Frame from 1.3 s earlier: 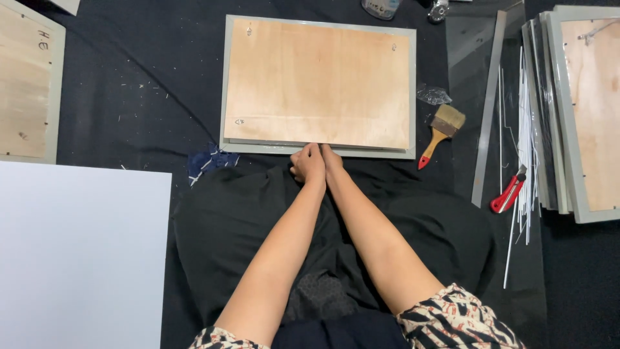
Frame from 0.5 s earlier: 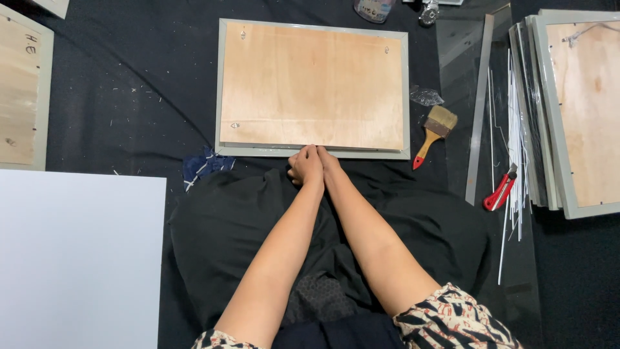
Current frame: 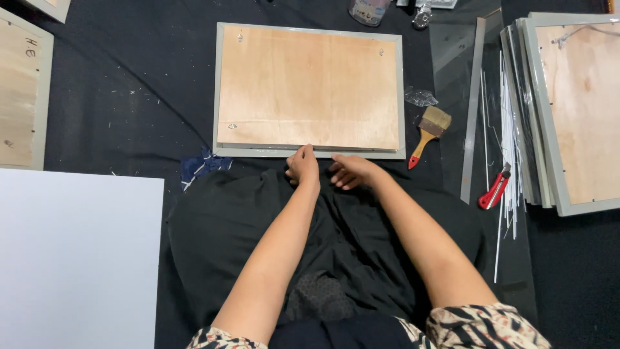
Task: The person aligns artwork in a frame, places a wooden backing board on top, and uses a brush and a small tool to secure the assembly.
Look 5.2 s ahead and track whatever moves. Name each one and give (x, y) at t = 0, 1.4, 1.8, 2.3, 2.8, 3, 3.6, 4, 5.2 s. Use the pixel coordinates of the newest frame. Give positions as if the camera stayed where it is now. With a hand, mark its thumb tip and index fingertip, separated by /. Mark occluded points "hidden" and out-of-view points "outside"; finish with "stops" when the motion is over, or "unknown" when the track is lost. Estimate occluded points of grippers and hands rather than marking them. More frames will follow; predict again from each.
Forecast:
wooden backing board: (308, 87) (314, 90) (315, 87) (317, 88) (315, 88) (316, 88) (318, 86) (320, 86) (323, 89)
left hand: (308, 148)/(310, 149) (305, 141)/(313, 147) (314, 140)/(314, 158) (242, 133)/(228, 122) (239, 140)/(221, 131) (235, 146)/(218, 138) (231, 122)/(217, 125) (240, 123)/(223, 126) (244, 124)/(225, 129)
right hand: (330, 155)/(332, 170) (391, 142)/(404, 127) (385, 146)/(395, 129) (384, 145)/(395, 129) (384, 147)/(395, 131) (385, 147)/(396, 132) (260, 150)/(262, 164) (249, 138)/(259, 154) (260, 146)/(261, 157)

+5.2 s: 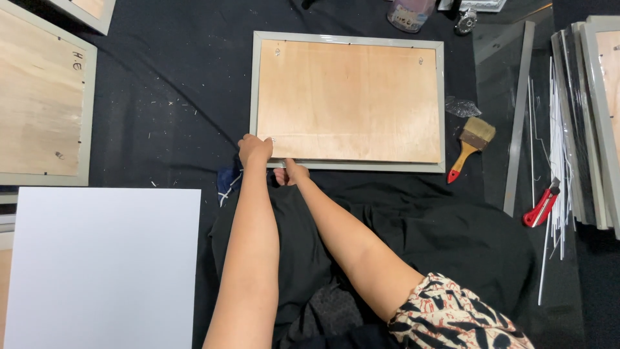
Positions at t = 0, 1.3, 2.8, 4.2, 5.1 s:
wooden backing board: (349, 101) (343, 99) (337, 97) (330, 96) (334, 93)
left hand: (268, 138)/(249, 142) (259, 149)/(254, 127) (239, 115)/(244, 115) (252, 89)/(242, 87) (249, 71)/(250, 69)
right hand: (283, 159)/(283, 169) (320, 168)/(316, 170) (404, 136)/(419, 116) (318, 151)/(303, 133) (320, 146)/(300, 127)

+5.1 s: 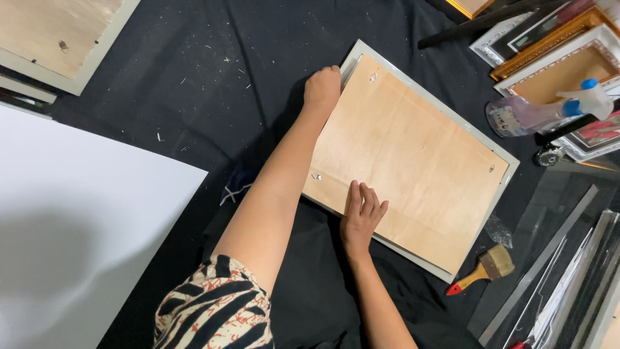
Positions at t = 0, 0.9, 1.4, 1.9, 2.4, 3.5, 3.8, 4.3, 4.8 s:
left hand: (330, 79)/(332, 77) (299, 154)/(290, 140) (305, 143)/(293, 148) (298, 139)/(292, 131) (317, 147)/(317, 123) (298, 149)/(305, 154) (306, 158)/(310, 140) (311, 190)/(314, 144) (311, 187)/(310, 149)
right hand: (362, 206)/(358, 179) (359, 200)/(353, 177) (356, 198)/(352, 177) (358, 197)/(353, 178) (339, 220)/(350, 187) (454, 257)/(467, 251) (453, 254)/(467, 246) (452, 252)/(459, 256) (453, 254)/(460, 261)

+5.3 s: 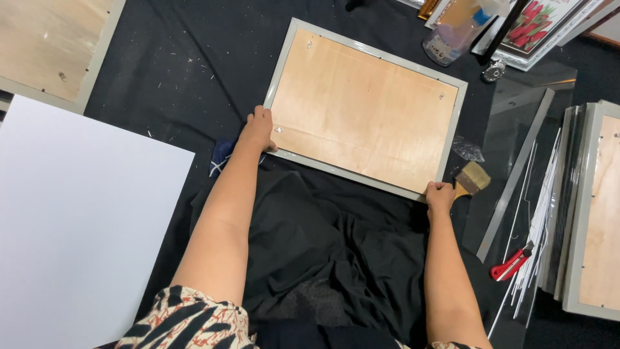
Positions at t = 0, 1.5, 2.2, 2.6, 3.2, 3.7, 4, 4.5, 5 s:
left hand: (277, 149)/(266, 117) (277, 153)/(268, 122) (278, 153)/(271, 119) (279, 152)/(273, 117) (269, 124)/(271, 118) (273, 123)/(275, 117) (281, 134)/(277, 118) (289, 151)/(274, 105) (286, 147)/(273, 109)
right hand: (430, 182)/(433, 187) (431, 182)/(430, 185) (435, 184)/(439, 182) (434, 184)/(439, 183) (428, 179)/(441, 180) (433, 180)/(443, 181) (433, 182)/(445, 182) (354, 157)/(356, 150) (307, 150)/(307, 139)

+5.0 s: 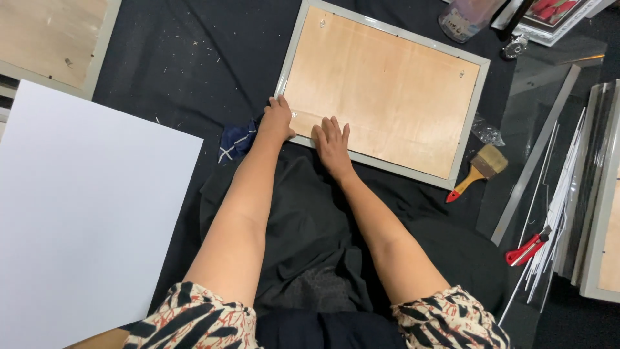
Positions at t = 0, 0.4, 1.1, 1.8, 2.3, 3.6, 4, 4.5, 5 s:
right hand: (315, 138)/(315, 126) (315, 136)/(312, 128) (309, 129)/(302, 143) (305, 134)/(300, 145) (306, 136)/(302, 145) (368, 148)/(360, 159) (383, 150)/(370, 172) (442, 163)/(460, 151) (435, 158)/(459, 150)

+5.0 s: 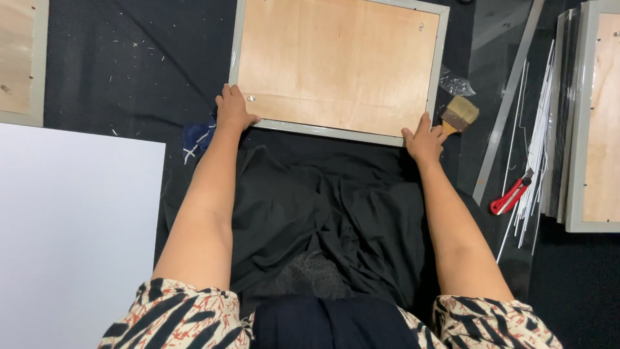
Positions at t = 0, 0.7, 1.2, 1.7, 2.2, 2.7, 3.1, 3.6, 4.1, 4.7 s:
left hand: (258, 118)/(234, 88) (269, 113)/(238, 90) (295, 107)/(299, 95) (322, 118)/(322, 117) (328, 119)/(326, 115) (326, 115)/(324, 116) (324, 122)/(325, 119) (270, 91)/(245, 66) (256, 94)/(229, 87) (262, 100)/(236, 87)
right hand: (403, 127)/(426, 114) (393, 126)/(427, 111) (362, 123)/(373, 121) (333, 131)/(321, 139) (328, 127)/(321, 138) (329, 128)/(322, 140) (413, 121)/(414, 124) (418, 122)/(423, 115) (421, 116)/(424, 109) (420, 118)/(427, 104)

